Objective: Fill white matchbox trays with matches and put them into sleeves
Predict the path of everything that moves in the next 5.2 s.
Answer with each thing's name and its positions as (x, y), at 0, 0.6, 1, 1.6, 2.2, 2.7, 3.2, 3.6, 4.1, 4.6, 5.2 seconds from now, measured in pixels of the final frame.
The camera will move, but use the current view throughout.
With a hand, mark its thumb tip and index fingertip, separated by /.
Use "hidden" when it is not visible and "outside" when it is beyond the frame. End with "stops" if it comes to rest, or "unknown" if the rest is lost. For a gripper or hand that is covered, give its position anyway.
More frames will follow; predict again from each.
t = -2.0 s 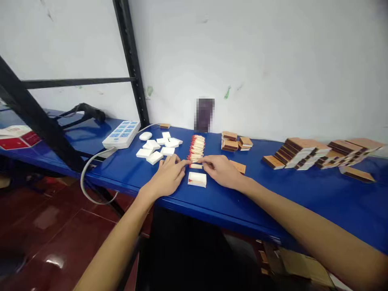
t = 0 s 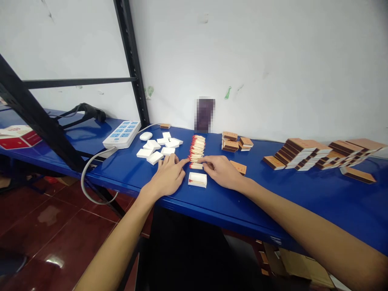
left hand: (182, 169)/(190, 160) (182, 168)/(189, 159) (182, 169)/(191, 160) (182, 169)/(191, 161) (183, 168)/(191, 160) (183, 169)/(191, 160) (184, 169)/(191, 161) (184, 169)/(191, 161) (185, 169)/(193, 161) (194, 167)/(192, 164) (195, 165)/(191, 169)
right hand: (205, 164)/(197, 163) (205, 165)/(197, 164) (205, 165)/(197, 164) (205, 165)/(197, 165) (204, 164)/(198, 164) (203, 166)/(198, 165) (203, 165)/(198, 166) (206, 165)/(201, 164) (203, 164)/(199, 166) stops

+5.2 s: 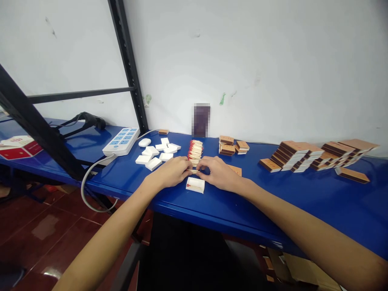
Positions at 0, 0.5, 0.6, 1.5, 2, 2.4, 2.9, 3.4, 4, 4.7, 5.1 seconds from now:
bunch of red-tipped matches: (195, 171) (194, 171) (194, 171) (197, 174) (195, 183) stops
left hand: (194, 170)/(190, 174) (191, 171)/(189, 175) (188, 172)/(188, 176) (184, 178)/(188, 182) (193, 186)/(194, 182) (193, 190)/(193, 180) (194, 191)/(196, 180) (190, 180)/(194, 169) (183, 174)/(188, 165) (184, 170)/(185, 167) (186, 171)/(188, 167)
right hand: (197, 172)/(197, 173) (197, 172)/(194, 173) (198, 172)/(195, 172) (201, 177)/(199, 178) (201, 184)/(199, 186) (200, 182)/(198, 183) (199, 182)/(199, 185) (201, 168)/(197, 170) (202, 167)/(195, 165) (198, 168)/(197, 170) (199, 167)/(200, 170)

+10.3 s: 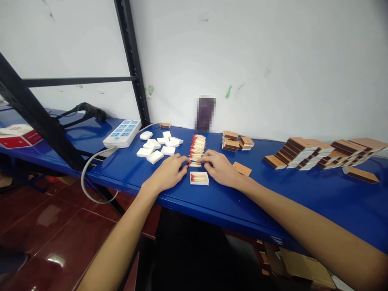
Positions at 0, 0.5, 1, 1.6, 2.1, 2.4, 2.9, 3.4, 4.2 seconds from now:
left hand: (187, 165)/(191, 163) (187, 166)/(192, 161) (187, 166)/(189, 158) (187, 166)/(190, 159) (187, 166)/(191, 157) (187, 165)/(191, 158) (187, 166)/(191, 160) (189, 165)/(191, 162) (196, 164)/(192, 166)
right hand: (206, 162)/(196, 164) (207, 161)/(196, 162) (206, 161)/(195, 161) (206, 161)/(195, 161) (206, 162)/(196, 161) (206, 162)/(195, 159) (206, 162)/(195, 159) (202, 161)/(196, 163) (198, 165)/(196, 167)

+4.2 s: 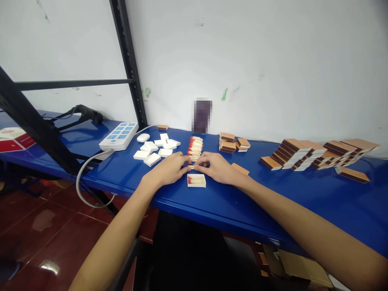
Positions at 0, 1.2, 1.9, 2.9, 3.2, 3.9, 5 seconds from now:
bunch of red-tipped matches: (193, 167) (193, 166) (196, 174) (195, 178) stops
left hand: (193, 166)/(190, 168) (185, 168)/(188, 172) (191, 177)/(188, 184) (189, 181)/(192, 177) (191, 181)/(195, 180) (190, 183)/(192, 180) (191, 184)/(195, 180)
right hand: (195, 167)/(194, 169) (198, 166)/(194, 168) (201, 177)/(199, 178) (199, 181)/(199, 183) (201, 176)/(200, 177) (199, 175)/(197, 175) (195, 175)/(194, 176)

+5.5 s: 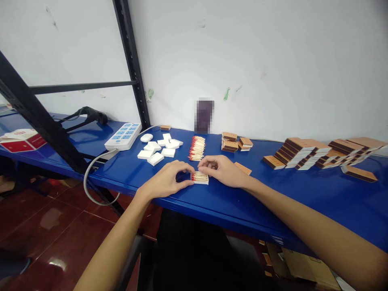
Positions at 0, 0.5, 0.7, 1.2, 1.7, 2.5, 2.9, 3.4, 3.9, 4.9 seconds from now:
left hand: (193, 182)/(197, 175) (187, 167)/(192, 165) (188, 169)/(191, 167) (188, 167)/(193, 160) (188, 166)/(194, 161) (188, 167)/(191, 162) (189, 167)/(191, 162) (189, 166)/(190, 165) (188, 166)/(194, 164) (188, 168)/(197, 163)
right hand: (199, 168)/(199, 171) (202, 162)/(197, 161) (201, 162)/(197, 161) (201, 162)/(197, 163) (201, 163)/(199, 164) (202, 163)/(201, 165) (202, 163)/(199, 166) (202, 163)/(197, 165) (202, 165)/(199, 166) (206, 162)/(197, 164)

